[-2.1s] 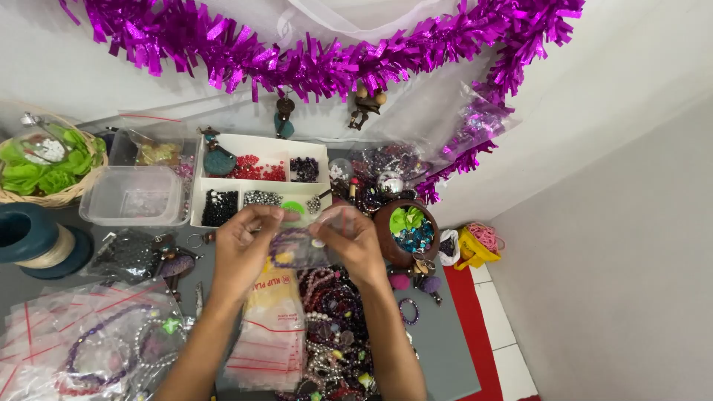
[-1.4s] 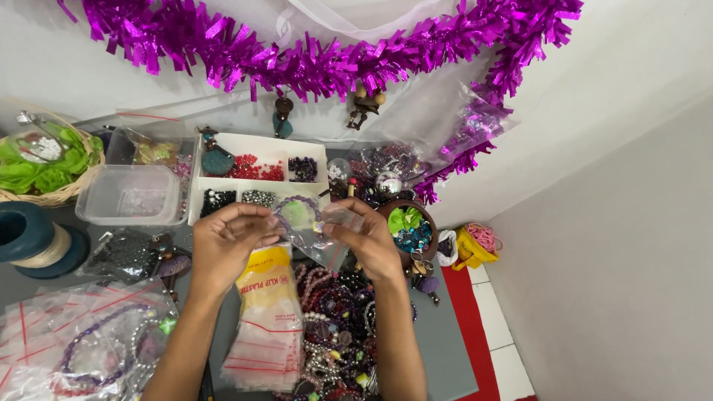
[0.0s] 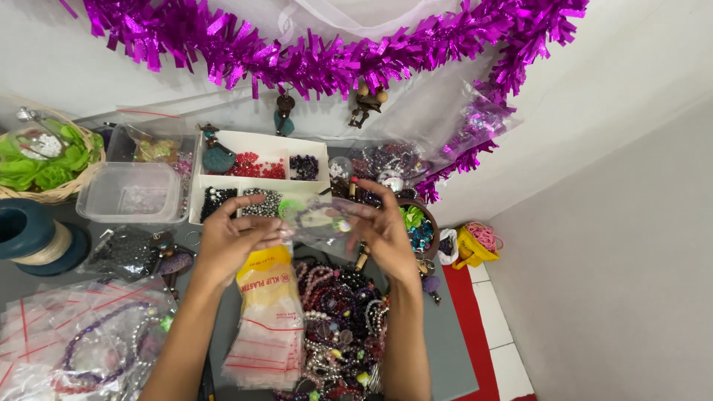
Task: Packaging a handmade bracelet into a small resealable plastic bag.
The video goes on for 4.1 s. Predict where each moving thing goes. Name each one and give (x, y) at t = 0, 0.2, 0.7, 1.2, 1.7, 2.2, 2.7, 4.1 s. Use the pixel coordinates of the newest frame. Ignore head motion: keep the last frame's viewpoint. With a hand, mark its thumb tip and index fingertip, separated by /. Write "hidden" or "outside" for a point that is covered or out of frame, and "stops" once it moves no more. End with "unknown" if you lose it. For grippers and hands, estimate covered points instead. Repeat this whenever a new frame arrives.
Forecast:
small zip bag with purple bracelet: (325, 226) (343, 221) (336, 232) (329, 240) (320, 242) (315, 248) (314, 241) (304, 201)
left hand: (273, 230)/(263, 202) (273, 232)/(278, 217) (290, 256)/(294, 260) (289, 256)/(296, 237) (298, 249)/(288, 203) (300, 242)/(302, 230) (303, 253)/(307, 220) (285, 230)/(284, 207)
right hand: (353, 228)/(357, 182) (374, 226)/(383, 186) (367, 221)/(378, 184) (359, 224)/(365, 184) (350, 221)/(359, 185) (328, 232)/(333, 200) (332, 222)/(334, 216) (331, 229)/(332, 210)

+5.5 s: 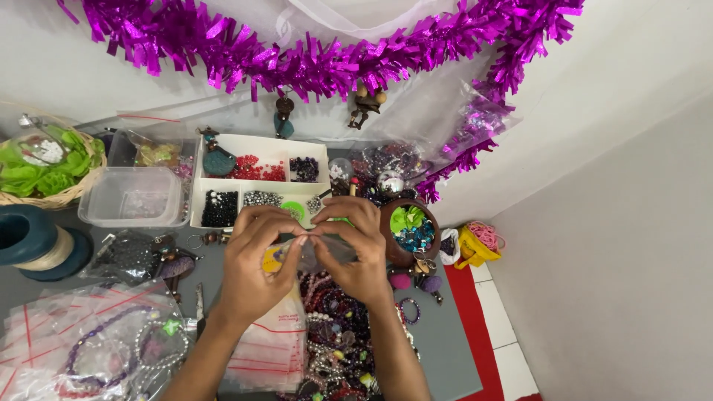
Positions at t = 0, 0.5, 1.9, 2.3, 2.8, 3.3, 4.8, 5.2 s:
small zip bag with purple bracelet: (308, 252) (308, 251) (305, 238) (308, 243) (309, 250) (308, 252) (339, 224) (307, 236)
left hand: (301, 235)/(303, 236) (296, 233)/(298, 234) (269, 223)/(274, 225) (281, 229)/(281, 226) (291, 234)/(290, 231) (301, 239)/(300, 232) (326, 257)/(311, 207) (290, 237)/(300, 220)
right hand: (309, 234)/(309, 234) (314, 233)/(314, 233) (342, 215)/(338, 216) (332, 232)/(333, 223) (324, 233)/(327, 231) (314, 235)/(318, 234) (356, 212)/(344, 208) (318, 233)/(334, 209)

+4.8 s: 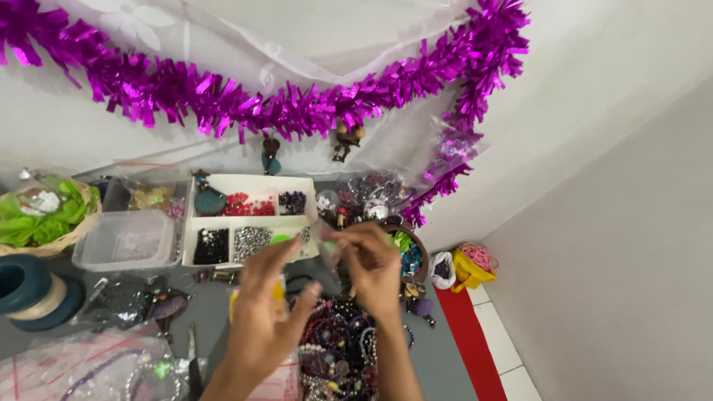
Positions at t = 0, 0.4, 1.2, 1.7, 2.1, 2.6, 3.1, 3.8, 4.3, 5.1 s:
small zip bag with purple bracelet: (329, 254) (299, 267) (298, 296) (294, 290) (291, 296) (117, 365) (109, 387) (109, 387) hidden hidden
small clear zip bag: hidden hidden hidden hidden hidden hidden hidden hidden (242, 285) (281, 258)
left hand: (316, 286)/(301, 240) (283, 270)/(292, 253) (288, 274)/(286, 266) (273, 266)/(270, 263) (288, 297)/(292, 272) (113, 372)/(121, 355) outside/(245, 381) (228, 399)/(237, 384) (210, 308)/(205, 301) (292, 286)/(277, 270)
right hand: (344, 242)/(332, 239) (309, 264)/(322, 241) (308, 271)/(311, 269) (326, 264)/(329, 263) (322, 276)/(319, 275) (332, 260)/(331, 254) (328, 265)/(327, 260) (331, 264)/(328, 259) (337, 244)/(337, 243) (285, 264)/(282, 262)

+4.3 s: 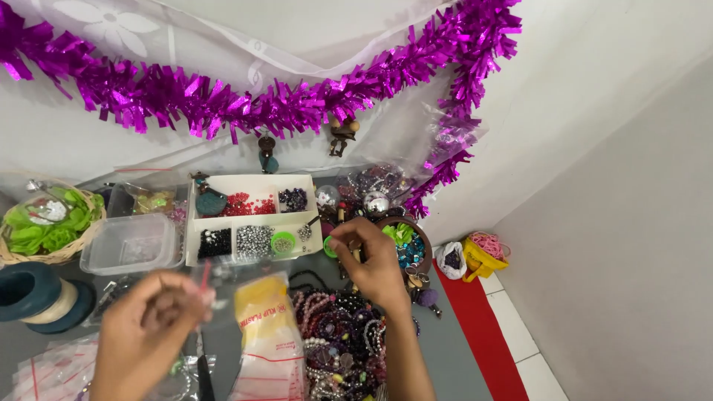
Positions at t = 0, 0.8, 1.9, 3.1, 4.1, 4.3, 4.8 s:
small clear zip bag: (239, 284) (277, 256) (293, 246) (303, 244) (279, 258) (277, 259) (272, 259)
left hand: (208, 307)/(203, 301) (289, 284)/(274, 268) (271, 257)/(272, 258) (288, 267)/(233, 205) (299, 271)/(282, 226) (296, 271)/(279, 224) (293, 272)/(274, 225)
right hand: (331, 240)/(331, 239) (281, 261)/(278, 260) (314, 250)/(319, 252) (334, 261)/(335, 228) (335, 289)/(312, 283) (334, 300)/(332, 297) (342, 299)/(345, 292)

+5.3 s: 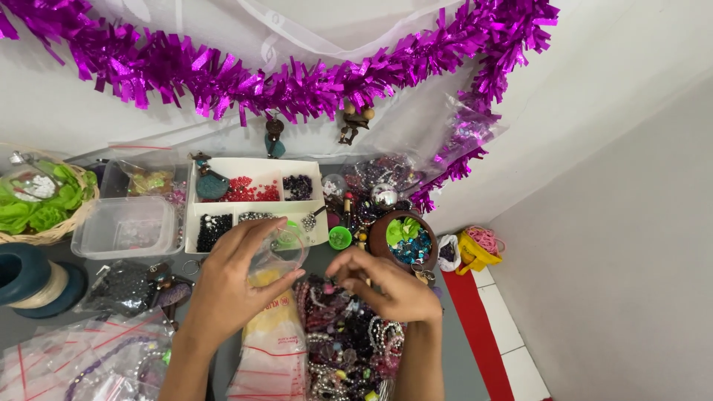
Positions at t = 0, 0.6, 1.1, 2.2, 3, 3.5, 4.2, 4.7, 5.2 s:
small clear zip bag: (278, 257) (276, 265) (268, 270) (283, 290) (276, 286) (271, 276) (290, 298) (288, 307) (285, 318)
black beaded bracelet: (323, 285) (339, 258) (333, 246) (338, 266) (313, 254) (318, 241) (306, 235) (305, 241) (310, 253)
left hand: (299, 275)/(282, 219) (294, 282)/(288, 231) (298, 263)/(289, 257) (321, 277)/(323, 260) (309, 267)/(302, 245) (300, 256)/(291, 235) (309, 261)/(302, 232) (309, 263)/(311, 231) (305, 277)/(319, 239)
right hand: (345, 283)/(330, 275) (380, 256)/(367, 240) (392, 244)/(389, 234) (325, 268)/(340, 252) (331, 258)/(336, 237) (336, 247)/(346, 229) (320, 248)/(323, 237) (319, 255)/(323, 243) (337, 254)/(332, 236)

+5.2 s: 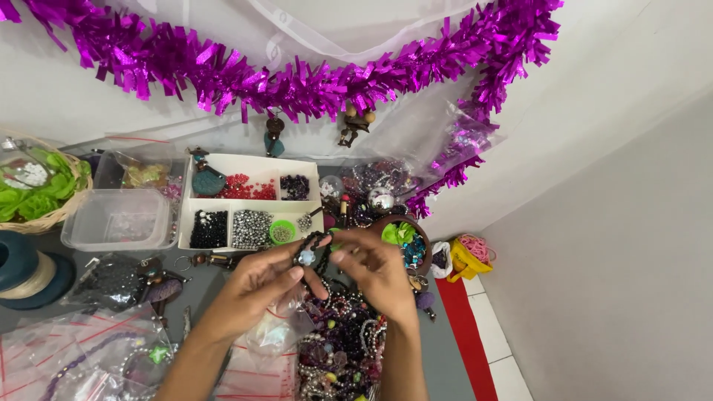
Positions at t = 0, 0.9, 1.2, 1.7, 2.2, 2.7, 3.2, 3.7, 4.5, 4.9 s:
small clear zip bag: (281, 319) (281, 298) (278, 298) (288, 302) (294, 323) (290, 317) (277, 281) (286, 277) (299, 282) (304, 286)
black beaded bracelet: (312, 254) (312, 252) (313, 251) (319, 249) (321, 251) (326, 258) (336, 241) (319, 261) (311, 261) (312, 270)
left hand: (302, 278)/(318, 241) (305, 267)/(305, 247) (315, 274)/(315, 247) (314, 273)/(324, 250) (311, 278)/(313, 264) (313, 288)/(314, 255) (321, 295)/(291, 219) (300, 276)/(294, 221) (284, 283)/(311, 241) (295, 283)/(316, 246)
right hand: (334, 256)/(330, 238) (330, 255)/(326, 261) (328, 249)/(323, 252) (331, 247)/(328, 253) (333, 247)/(328, 250) (327, 249)/(321, 256) (355, 239)/(349, 238) (340, 261)/(333, 265) (316, 269)/(330, 285) (306, 274)/(310, 266)

